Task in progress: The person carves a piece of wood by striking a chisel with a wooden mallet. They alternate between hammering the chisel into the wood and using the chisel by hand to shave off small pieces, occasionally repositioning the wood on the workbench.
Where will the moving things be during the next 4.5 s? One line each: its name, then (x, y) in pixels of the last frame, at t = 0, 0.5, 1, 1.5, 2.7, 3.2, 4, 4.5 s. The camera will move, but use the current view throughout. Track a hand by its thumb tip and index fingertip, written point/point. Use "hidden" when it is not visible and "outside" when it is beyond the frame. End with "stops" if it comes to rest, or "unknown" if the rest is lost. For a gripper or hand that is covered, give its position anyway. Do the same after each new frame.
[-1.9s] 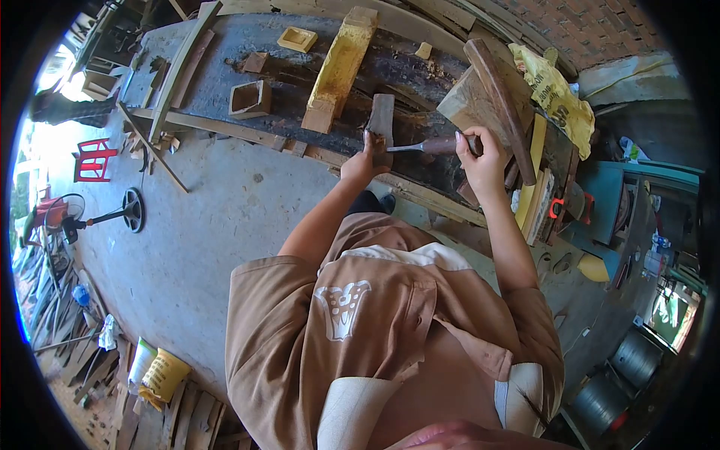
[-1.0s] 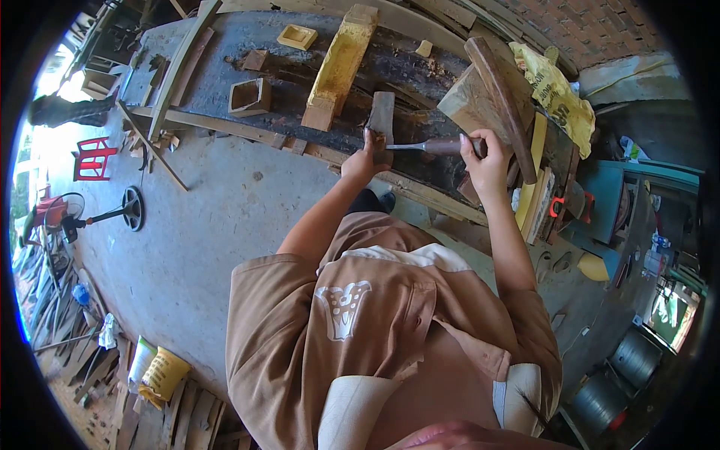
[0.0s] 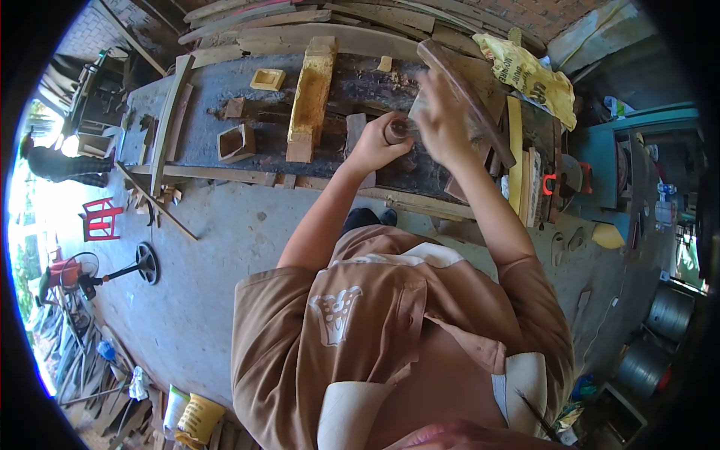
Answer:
long wooden club mallet: (472, 100) (466, 96) (423, 122) (432, 112) (424, 123) (436, 120) (431, 136) (440, 128)
right hand: (408, 113)/(420, 74) (465, 103)/(486, 88) (443, 170)/(457, 148) (448, 161)/(462, 142) (449, 162)/(464, 140) (450, 169)/(462, 149) (448, 178)/(461, 158) (457, 173)/(469, 157)

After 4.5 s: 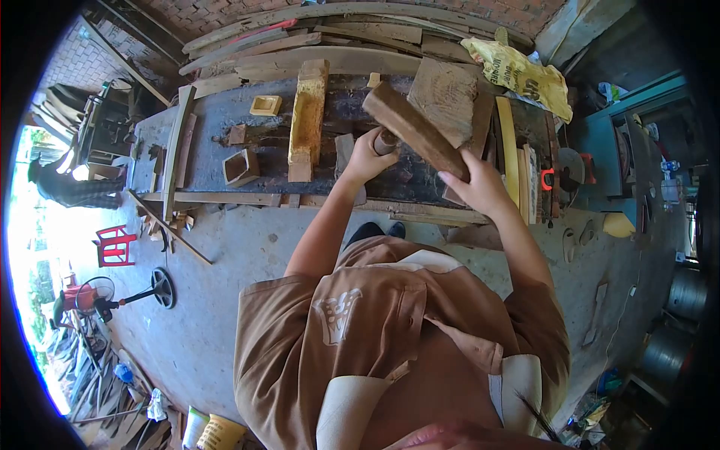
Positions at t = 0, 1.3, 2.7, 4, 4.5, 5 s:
chisel with brown wooden handle: (382, 144) (379, 154) (408, 173) (416, 154) stops
long wooden club mallet: (423, 135) (455, 101) stops
small curved grey-brown wood piece: (344, 157) (352, 165) hidden (373, 160) hidden hidden
left hand: (397, 153)/(394, 139) (368, 181)/(344, 151) unknown
right hand: (442, 176)/(455, 160) (376, 154)/(380, 131) (440, 169)/(441, 160) (441, 158)/(444, 143) (441, 157)/(445, 143) (446, 152)/(451, 140)

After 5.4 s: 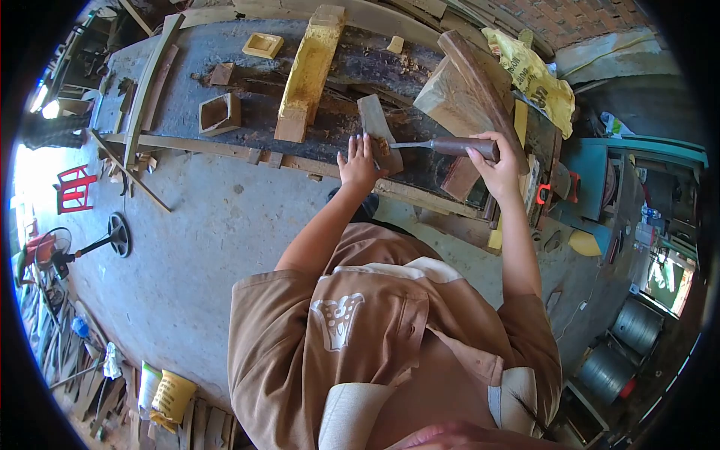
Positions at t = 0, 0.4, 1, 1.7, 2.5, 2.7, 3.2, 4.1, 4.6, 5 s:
chisel with brown wooden handle: (442, 145) (427, 136) (448, 131) (439, 113) (442, 114) (440, 113) (443, 112) (436, 107) stops
long wooden club mallet: (488, 98) (488, 98) (488, 98) (504, 101) (499, 137) (529, 142) (551, 143) (525, 131) (537, 124) (526, 122)
right hand: (470, 150)/(478, 138) (437, 136)/(451, 118) (473, 98)/(505, 75) (507, 145)/(528, 136) (493, 194)/(505, 174) (508, 192)/(518, 176) (526, 187)/(529, 175) (507, 184)/(517, 174) (512, 181)/(519, 168) (512, 177)/(520, 166)

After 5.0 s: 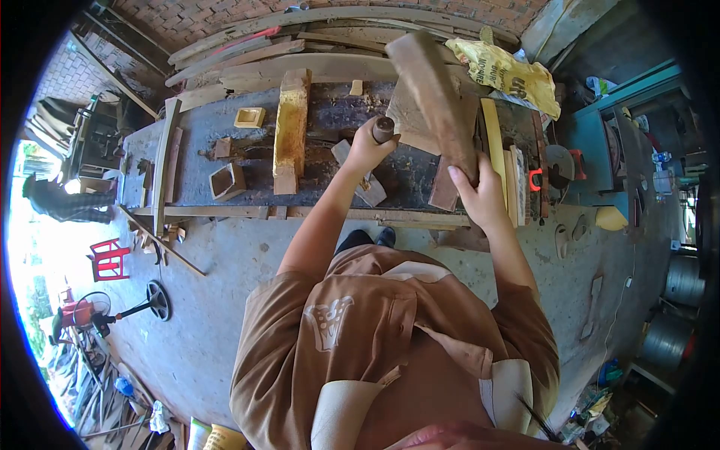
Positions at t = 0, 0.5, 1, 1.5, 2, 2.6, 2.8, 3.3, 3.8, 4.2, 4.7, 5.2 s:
chisel with brown wooden handle: (381, 130) (382, 130) (382, 130) (382, 130) (383, 148) (407, 155) (413, 159) (400, 159) (401, 161) (395, 159) (376, 154) (397, 151)
small curved grey-brown wood piece: (347, 161) (347, 161) (347, 161) (347, 161) (358, 171) stops
left hand: (398, 140)/(389, 130) (397, 140)/(389, 130) (399, 138)/(389, 130) (397, 139)/(389, 131) (378, 194)/(351, 152) unknown
right hand: (451, 168)/(463, 155) (444, 153)/(461, 141) (441, 132)/(454, 125) (413, 112)/(424, 93) (384, 120)/(386, 118) (429, 135)/(433, 135) (438, 141)/(440, 143) (417, 138)/(426, 139) (418, 138)/(426, 136) (413, 137)/(421, 134) (375, 137)/(385, 130) (410, 118)/(420, 123)

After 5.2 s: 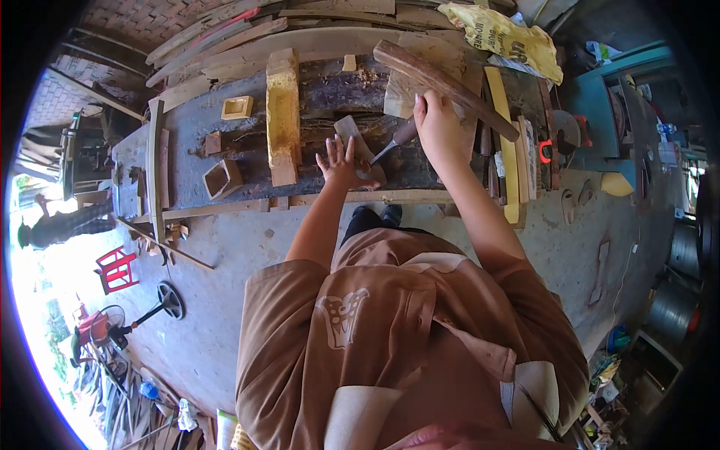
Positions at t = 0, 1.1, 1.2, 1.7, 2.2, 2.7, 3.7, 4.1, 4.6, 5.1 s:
chisel with brown wooden handle: (403, 135) (396, 129) (402, 133) (415, 148) (408, 152) (410, 160) (417, 167) (418, 165) (417, 165) (414, 170)
right hand: (416, 98)/(427, 102) (398, 101)/(415, 97) (409, 114)/(428, 108) (429, 156)/(451, 149) (416, 156)/(441, 156) (425, 164)/(421, 159) (435, 169)/(423, 158) (437, 168)/(424, 158) (436, 168)/(423, 156) (431, 173)/(420, 164)

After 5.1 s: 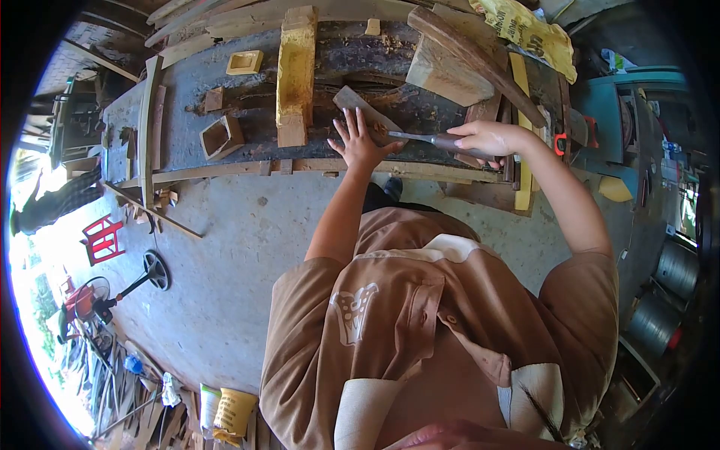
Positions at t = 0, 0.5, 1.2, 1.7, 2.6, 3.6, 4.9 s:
chisel with brown wooden handle: (442, 141) (434, 135) (440, 142) (439, 143) (437, 140) (440, 115) (428, 112)
long wooden club mallet: (481, 63) (481, 63) (481, 63) (481, 63) (481, 63) (475, 63) (493, 129)
right hand: (461, 146)/(447, 136) (449, 135)/(443, 134) (456, 147)/(446, 139) (456, 151)/(445, 135) (431, 130)/(455, 139) (490, 98)/(510, 96) (512, 180)/(525, 161)

